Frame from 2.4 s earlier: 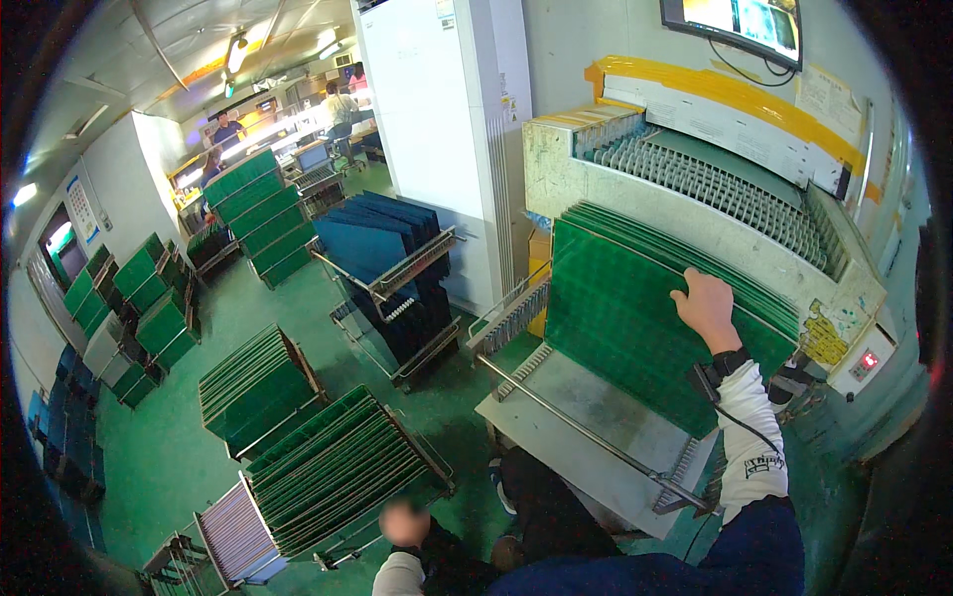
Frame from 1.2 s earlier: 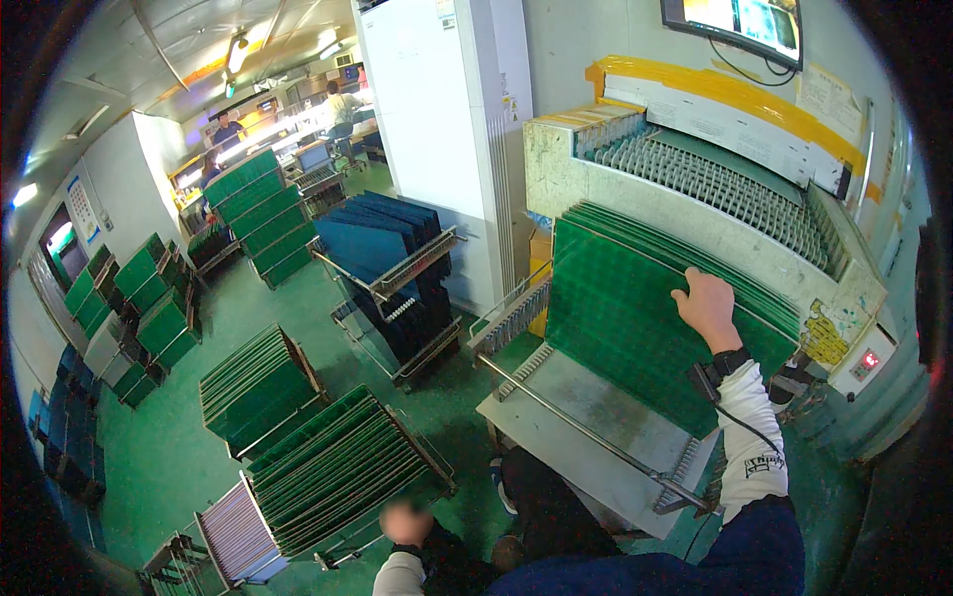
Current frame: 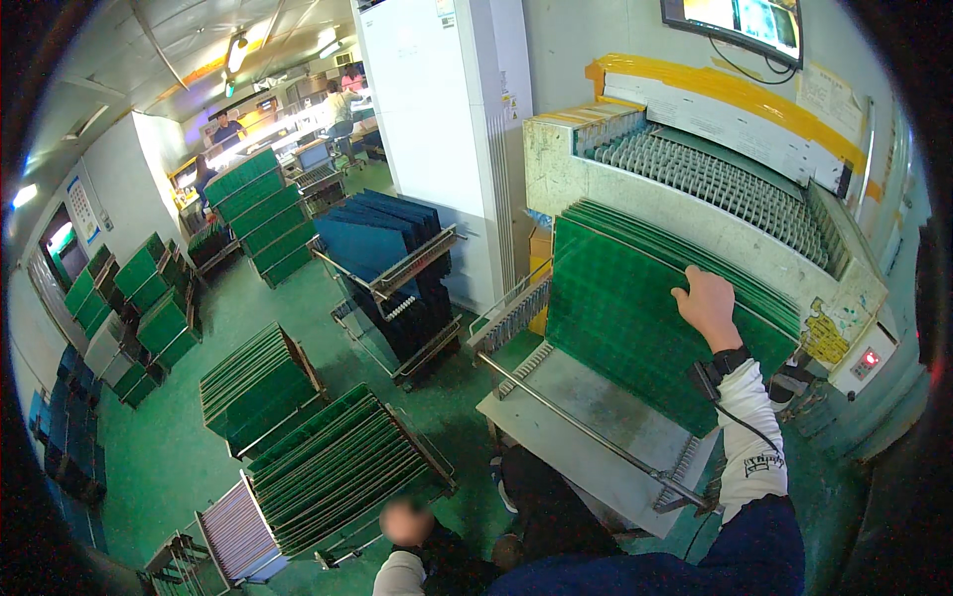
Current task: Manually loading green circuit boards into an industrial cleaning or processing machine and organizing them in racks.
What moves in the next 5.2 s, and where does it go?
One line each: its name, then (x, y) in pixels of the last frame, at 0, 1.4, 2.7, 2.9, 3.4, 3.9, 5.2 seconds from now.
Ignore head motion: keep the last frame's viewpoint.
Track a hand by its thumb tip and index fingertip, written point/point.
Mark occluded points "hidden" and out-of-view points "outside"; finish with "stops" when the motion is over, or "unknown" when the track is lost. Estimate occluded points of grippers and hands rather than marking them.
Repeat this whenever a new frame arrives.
right hand: (677, 293)/(692, 283) (676, 293)/(692, 285) (675, 293)/(693, 285) (675, 292)/(692, 284) (675, 293)/(692, 285) (676, 293)/(693, 284) (689, 283)/(700, 259)

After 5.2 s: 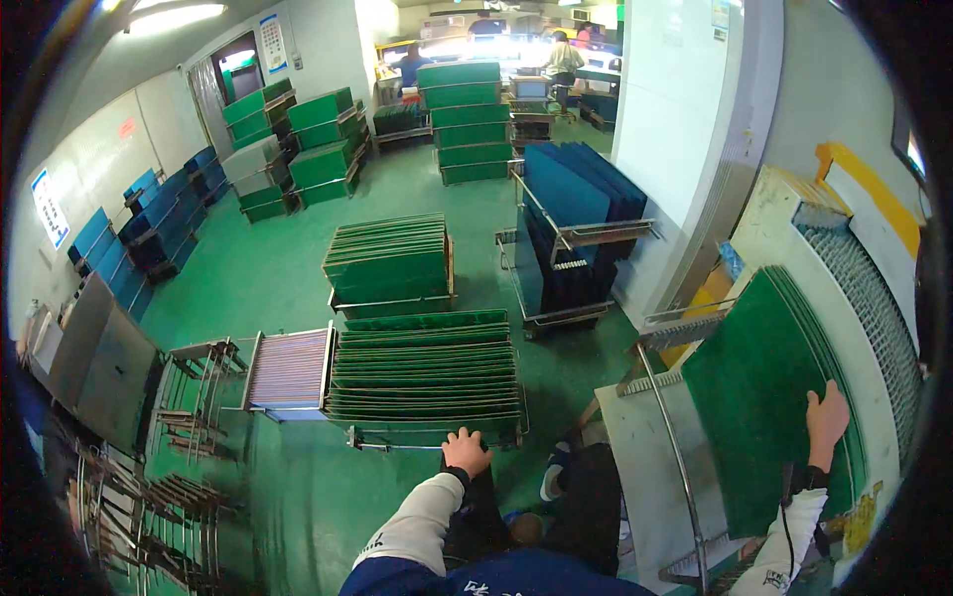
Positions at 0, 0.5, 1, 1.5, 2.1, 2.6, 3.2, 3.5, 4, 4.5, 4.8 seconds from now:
green circuit board: (756, 405) (756, 405) (806, 374) hidden (872, 313) (875, 304) (874, 297) (885, 315) stops
right hand: (815, 397)/(833, 382) (816, 397)/(834, 381) (874, 334)/(888, 330) unknown

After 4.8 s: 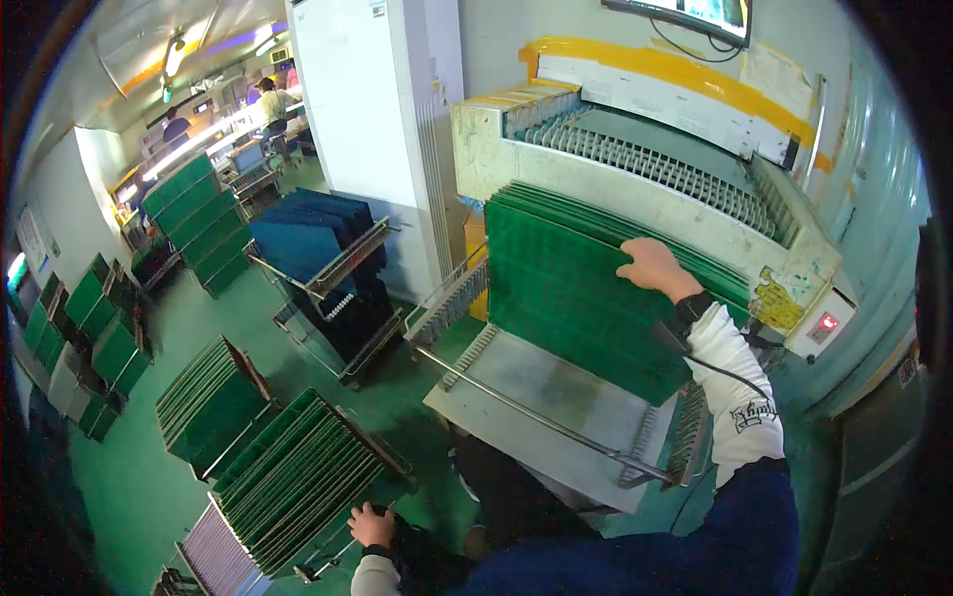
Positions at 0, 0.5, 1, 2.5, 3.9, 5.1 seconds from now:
green circuit board: (593, 301) (593, 301) (593, 301) (593, 301) (624, 108) (656, 164)
right hand: (616, 274)/(621, 254) (623, 262)/(632, 232) (625, 255)/(630, 228) (616, 267)/(619, 246) (674, 38)/(670, 11) (647, 196)/(660, 183)

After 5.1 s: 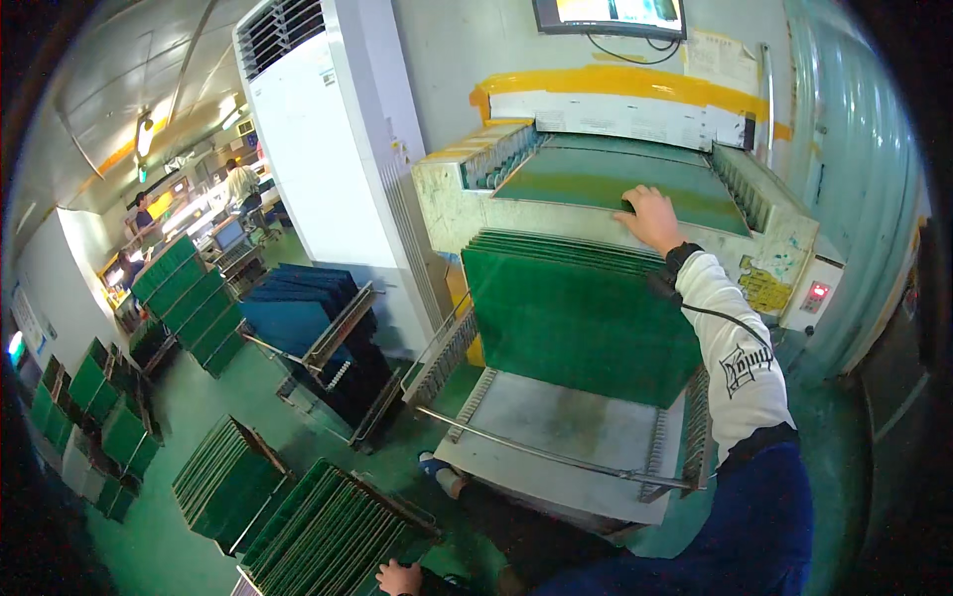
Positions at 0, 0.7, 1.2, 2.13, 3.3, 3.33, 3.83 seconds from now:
right hand: (617, 217)/(627, 200) (615, 215)/(625, 197) (594, 261)/(598, 240) (594, 291)/(601, 274) stops

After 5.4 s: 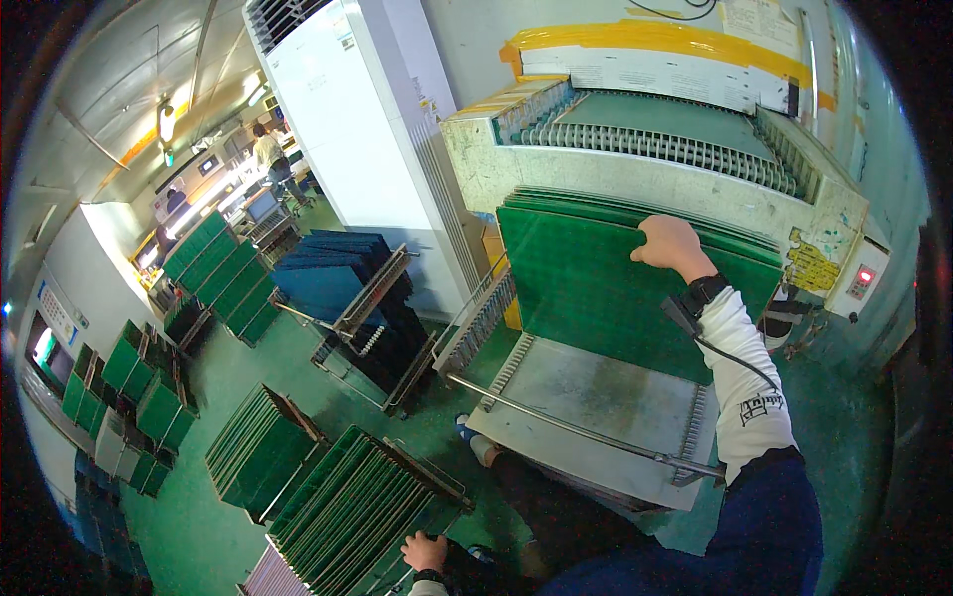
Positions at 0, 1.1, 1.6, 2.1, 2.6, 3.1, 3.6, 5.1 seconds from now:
green circuit board: (618, 291) (618, 291) (618, 291) (618, 291) (618, 291) (623, 294) (632, 196) (654, 146)

